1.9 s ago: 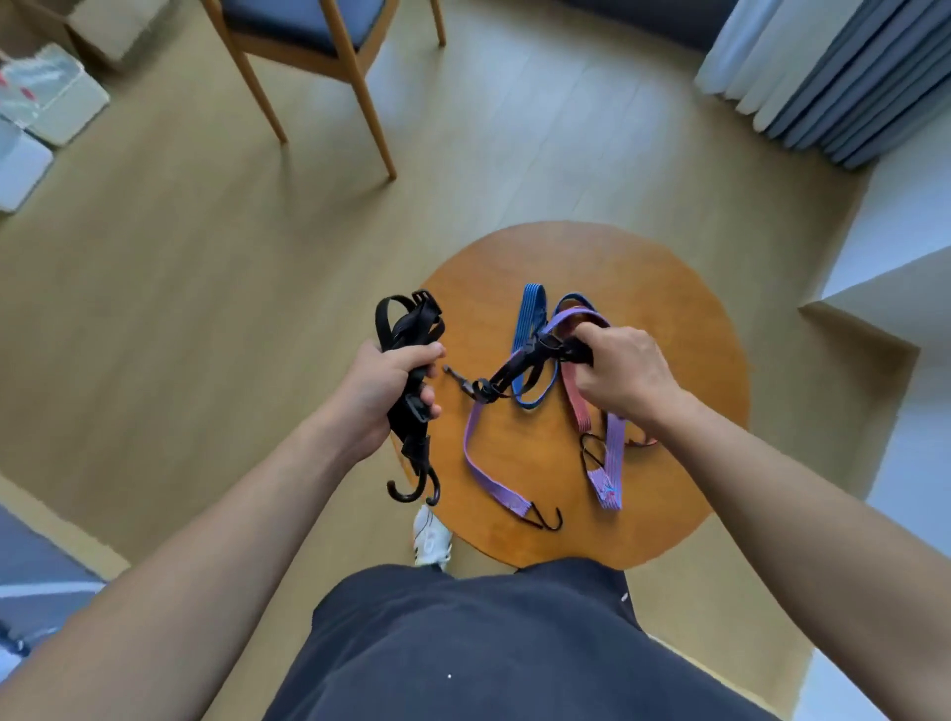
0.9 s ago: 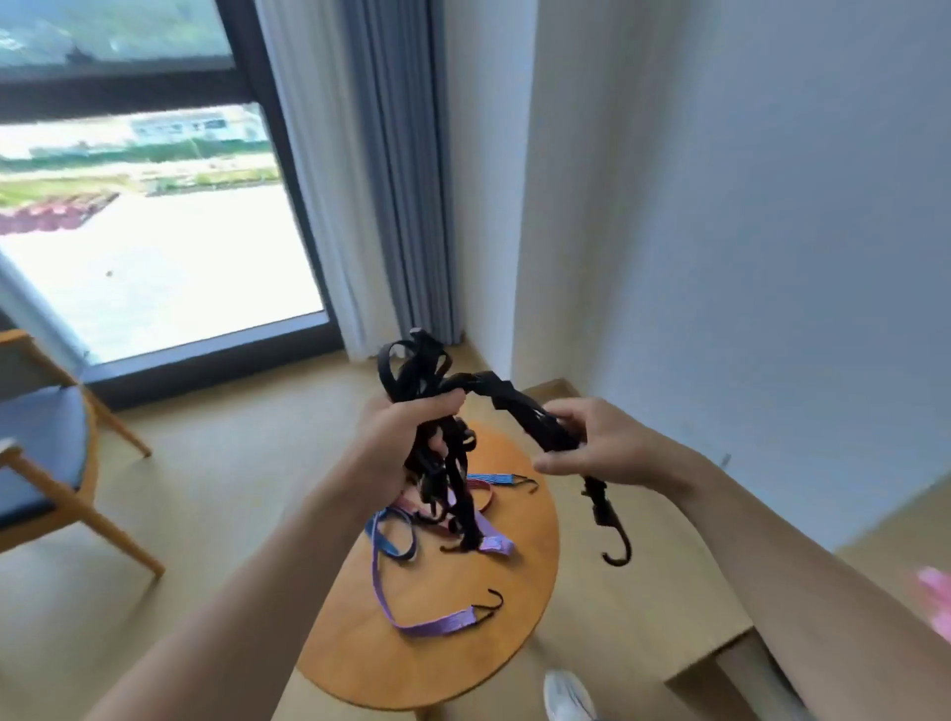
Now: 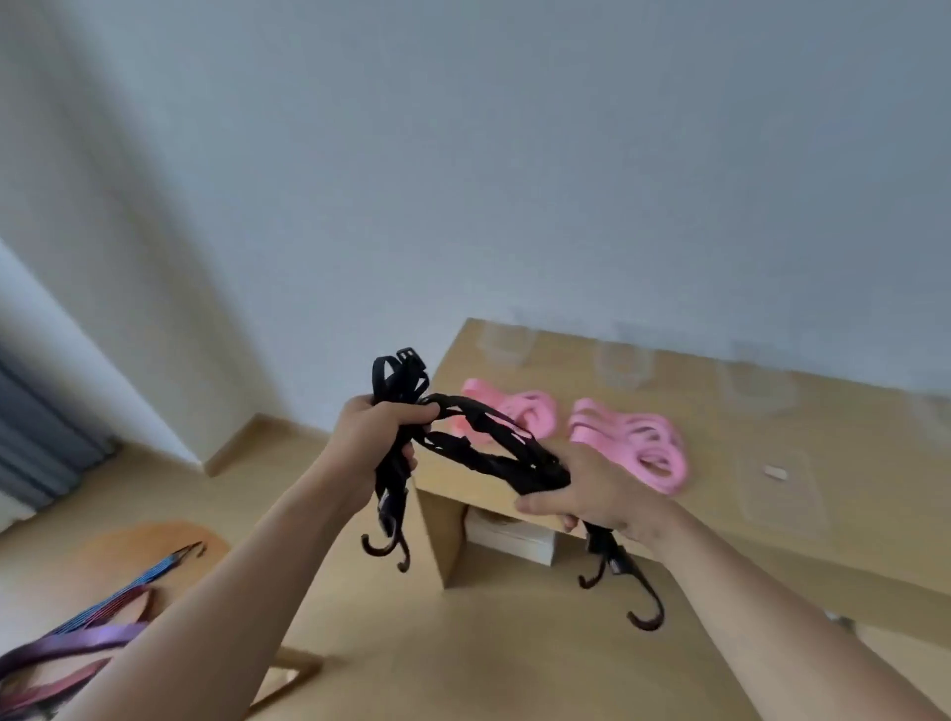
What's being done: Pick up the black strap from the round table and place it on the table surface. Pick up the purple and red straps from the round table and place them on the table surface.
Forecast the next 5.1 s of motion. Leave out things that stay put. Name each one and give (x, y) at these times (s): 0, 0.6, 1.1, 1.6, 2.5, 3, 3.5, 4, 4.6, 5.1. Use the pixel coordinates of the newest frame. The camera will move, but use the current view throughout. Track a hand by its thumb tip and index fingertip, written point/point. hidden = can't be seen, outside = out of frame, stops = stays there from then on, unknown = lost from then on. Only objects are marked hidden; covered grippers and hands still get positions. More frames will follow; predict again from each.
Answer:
black hooked strap: (395, 439) (734, 471) (736, 400) (814, 352) (835, 450) (790, 464) hidden hidden hidden hidden
black hooked strap: (528, 464) (884, 503) (785, 440) (800, 436) (800, 436) (800, 436) hidden hidden hidden hidden
purple striped strap: (71, 644) (71, 644) (71, 644) (71, 644) (71, 644) (71, 644) (71, 644) (71, 644) outside outside
left hand: (436, 415)/(425, 422) (752, 455)/(735, 458) (751, 402)/(740, 405) (807, 356)/(792, 362) (749, 475)/(725, 443) (550, 545)/(514, 500) outside outside outside outside
right hand: (515, 508)/(515, 474) (831, 482)/(841, 474) (797, 454)/(780, 427) (773, 420)/(777, 423) (837, 498)/(809, 453) (579, 518)/(564, 474) (294, 656)/(271, 611) (140, 656)/(137, 627) (165, 649)/(161, 632) (4, 632)/outside

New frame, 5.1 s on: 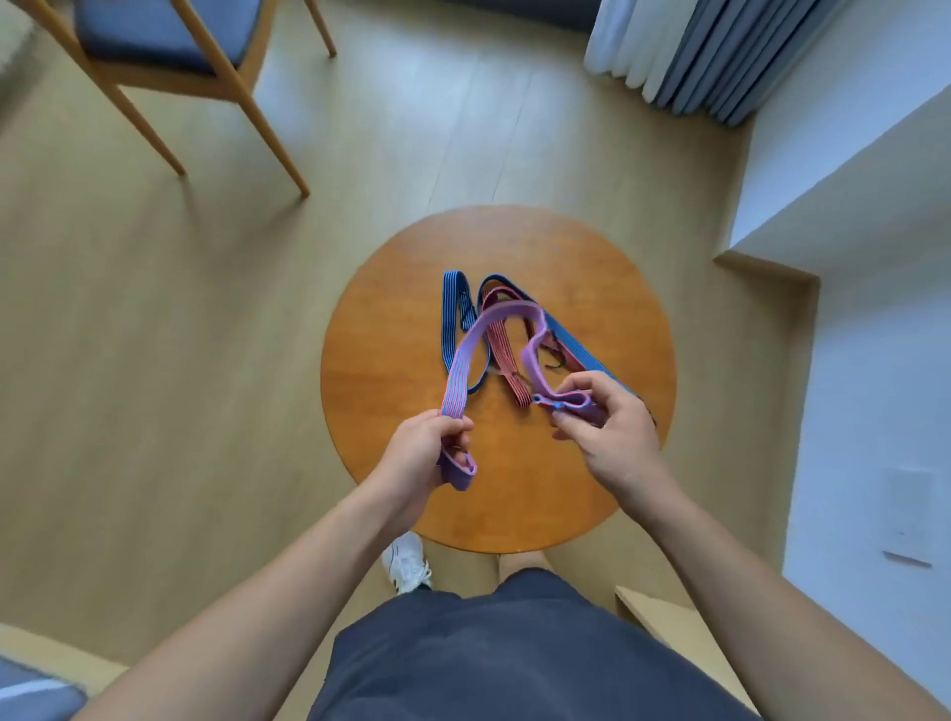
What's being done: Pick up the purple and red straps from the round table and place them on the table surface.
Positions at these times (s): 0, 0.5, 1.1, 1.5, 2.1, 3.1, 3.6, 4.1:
purple striped strap: (505, 312) (491, 377) (491, 328) (484, 305) (379, 323) (469, 380) (469, 434) (418, 425)
left hand: (459, 431)/(469, 429) (484, 356)/(501, 368) (466, 465)/(483, 445) (367, 462)/(353, 463) (260, 504)/(268, 478) (527, 353)/(487, 407) (540, 439)/(512, 432) (445, 381)/(431, 383)
right hand: (554, 416)/(556, 396) (517, 483)/(481, 459) (495, 319)/(469, 312) (514, 294)/(486, 336) (327, 527)/(340, 416) (386, 510)/(423, 471) (453, 499)/(477, 495) (526, 379)/(557, 359)

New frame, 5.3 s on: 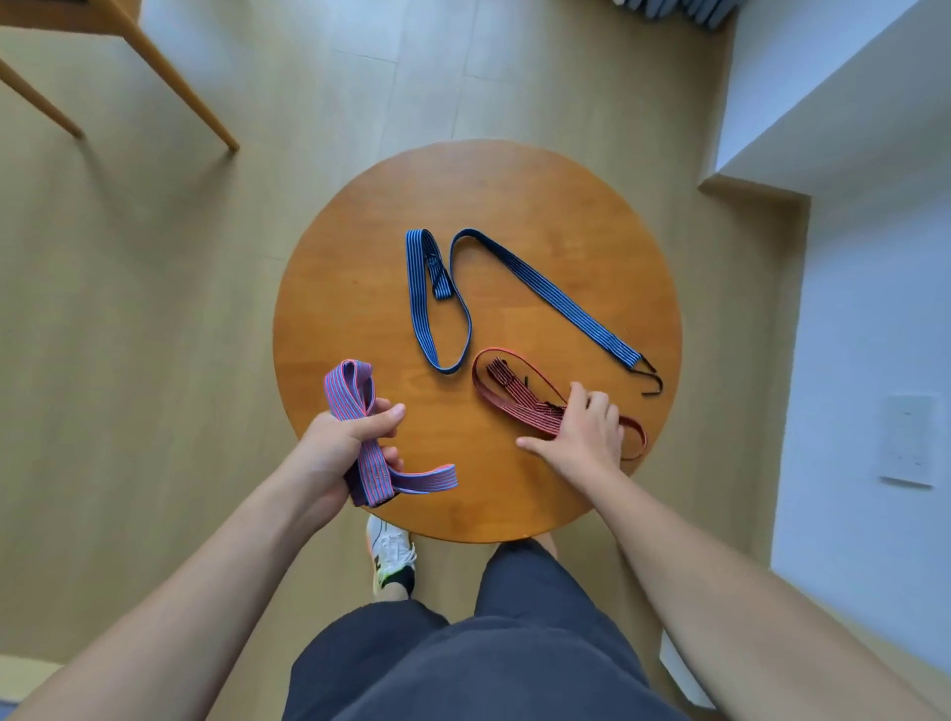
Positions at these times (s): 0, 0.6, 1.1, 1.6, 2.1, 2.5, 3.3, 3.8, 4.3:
purple striped strap: (366, 443) (287, 524) outside outside outside outside hidden outside outside
red striped strap: (542, 407) (516, 473) outside outside outside outside outside stops
left hand: (406, 410)/(393, 409) (356, 462)/(342, 449) outside outside outside outside outside outside outside
right hand: (518, 437)/(574, 389) (511, 490)/(503, 484) outside outside outside outside outside outside outside

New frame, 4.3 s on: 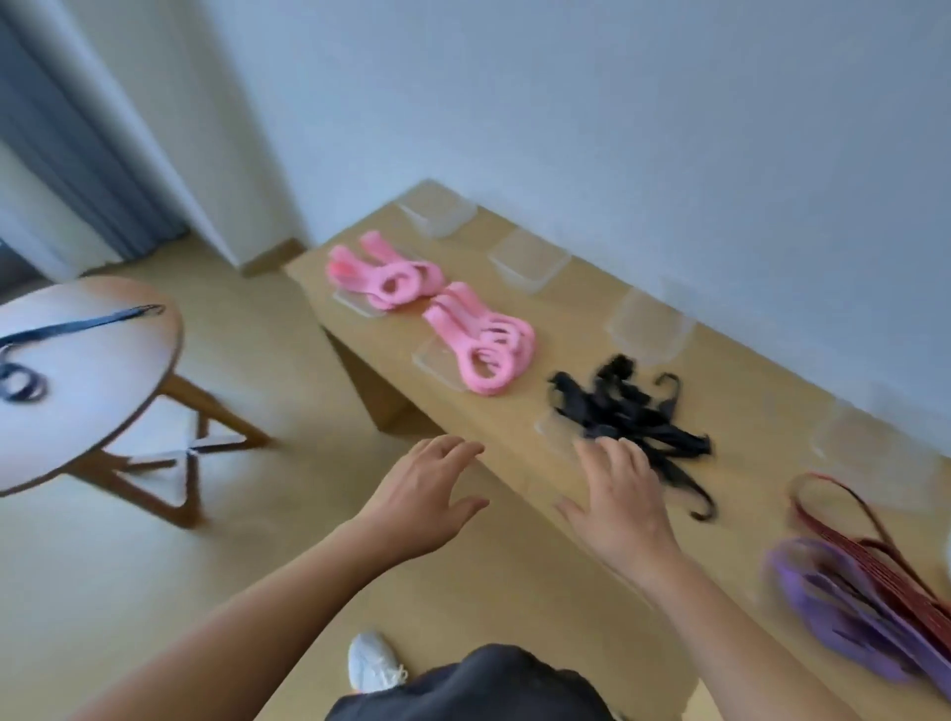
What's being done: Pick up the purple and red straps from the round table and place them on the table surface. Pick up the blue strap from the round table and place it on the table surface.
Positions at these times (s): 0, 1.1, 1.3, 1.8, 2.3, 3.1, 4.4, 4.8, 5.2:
blue striped strap: (37, 349) (37, 349) (37, 349) (37, 349) outside outside outside (20, 314) (220, 471)
left hand: (485, 496)/(479, 440) outside outside outside outside outside outside (80, 337)/(66, 334) (272, 424)/(274, 436)
right hand: (552, 492)/(579, 431) (44, 354)/(38, 325) (17, 342)/(6, 318) outside outside outside outside (64, 335)/(72, 333) (188, 503)/(282, 463)

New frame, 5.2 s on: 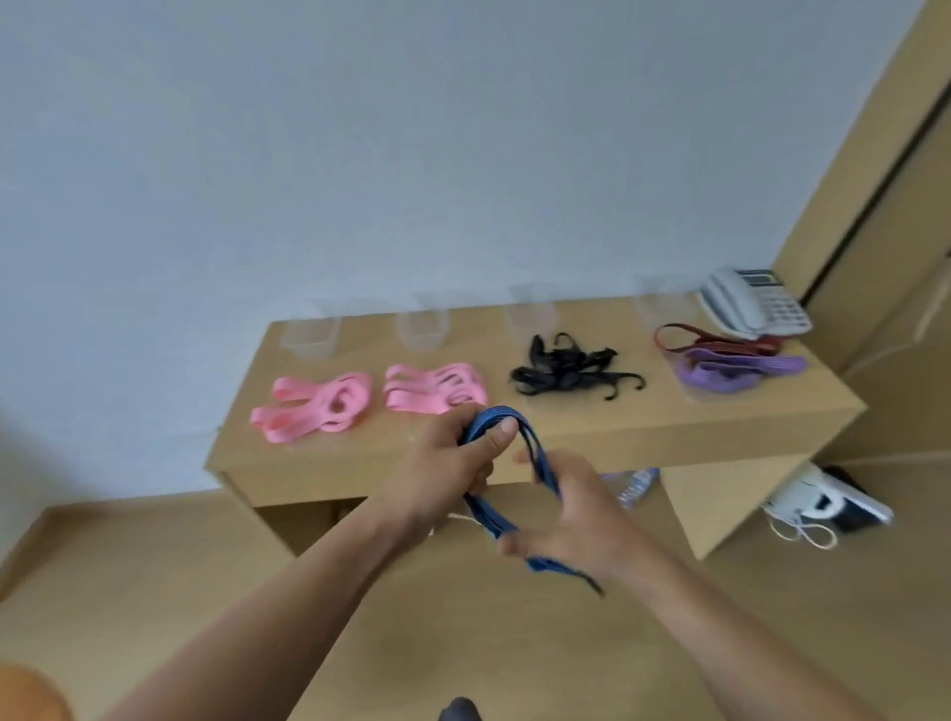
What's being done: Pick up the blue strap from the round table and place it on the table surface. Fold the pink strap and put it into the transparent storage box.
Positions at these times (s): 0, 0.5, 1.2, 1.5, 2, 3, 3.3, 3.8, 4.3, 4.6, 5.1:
blue striped strap: (513, 476) (711, 425) (705, 320) (721, 317) (721, 325) hidden hidden hidden hidden hidden hidden
pink strap with ring handles: (315, 407) (315, 407) (315, 407) (315, 407) (315, 407) (312, 393) (293, 317) (297, 192) (225, 155) (205, 169) (207, 183)
left hand: (514, 424)/(504, 446) (654, 390)/(649, 390) (655, 335)/(654, 331) (635, 347)/(627, 339) (534, 406)/(518, 395) (296, 414)/(282, 400) (291, 310)/(295, 318) (286, 146)/(303, 164) (205, 96)/(231, 102) (182, 112)/(208, 112) (174, 116)/(204, 135)
right hand: (490, 543)/(508, 472) (706, 468)/(706, 464) (723, 341)/(717, 319) (690, 344)/(690, 323) (576, 390)/(559, 371) (328, 365)/(326, 357) (291, 264)/(278, 255) (292, 132)/(280, 120) (224, 103)/(212, 81) (197, 104)/(192, 106) (204, 130)/(193, 127)

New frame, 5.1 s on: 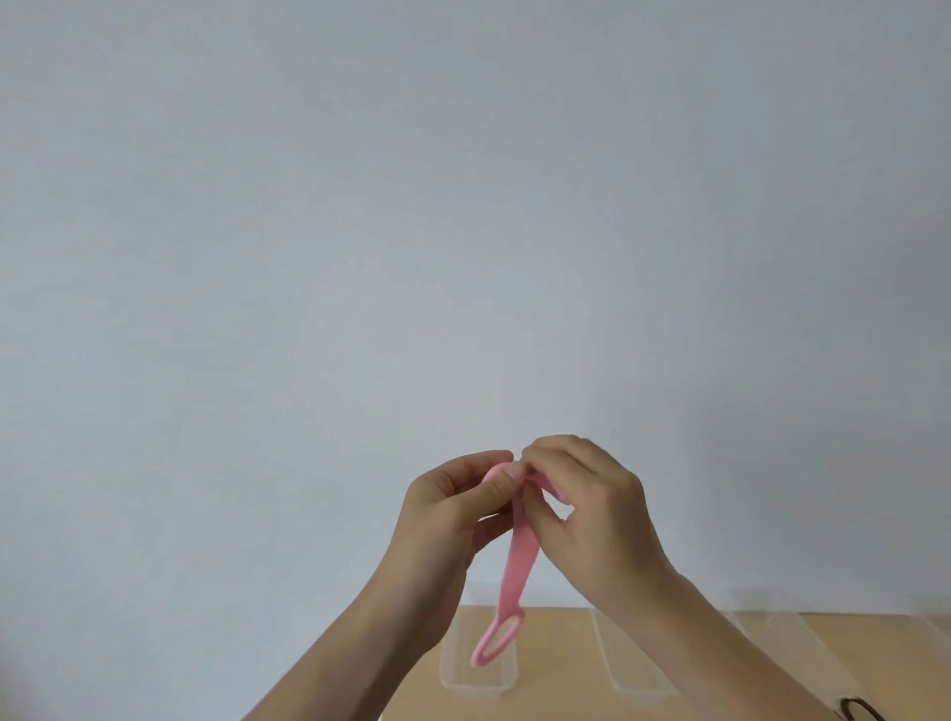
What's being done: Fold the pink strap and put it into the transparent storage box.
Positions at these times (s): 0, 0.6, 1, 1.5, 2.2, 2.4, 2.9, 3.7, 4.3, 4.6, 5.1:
pink strap with ring handles: (520, 550) (544, 553) (540, 536) (546, 528) (541, 537) (543, 550) (552, 552) (537, 548) (547, 536) stops
left hand: (517, 471)/(528, 480) (537, 503)/(531, 457) (558, 489)/(571, 489) (567, 479)/(584, 485) (534, 489)/(566, 482) (538, 498)/(568, 492) (542, 465)/(569, 491) (544, 523)/(530, 469) (549, 492)/(567, 530) (551, 491)/(562, 532) (541, 499)/(562, 521)
right hand: (531, 474)/(527, 477) (553, 486)/(551, 457) (568, 470)/(561, 456) (573, 463)/(571, 457) (561, 486)/(553, 462) (563, 492)/(558, 486) (562, 494)/(557, 484) (556, 508)/(535, 491) (564, 494)/(555, 481) (566, 502)/(550, 479) (572, 498)/(556, 487)

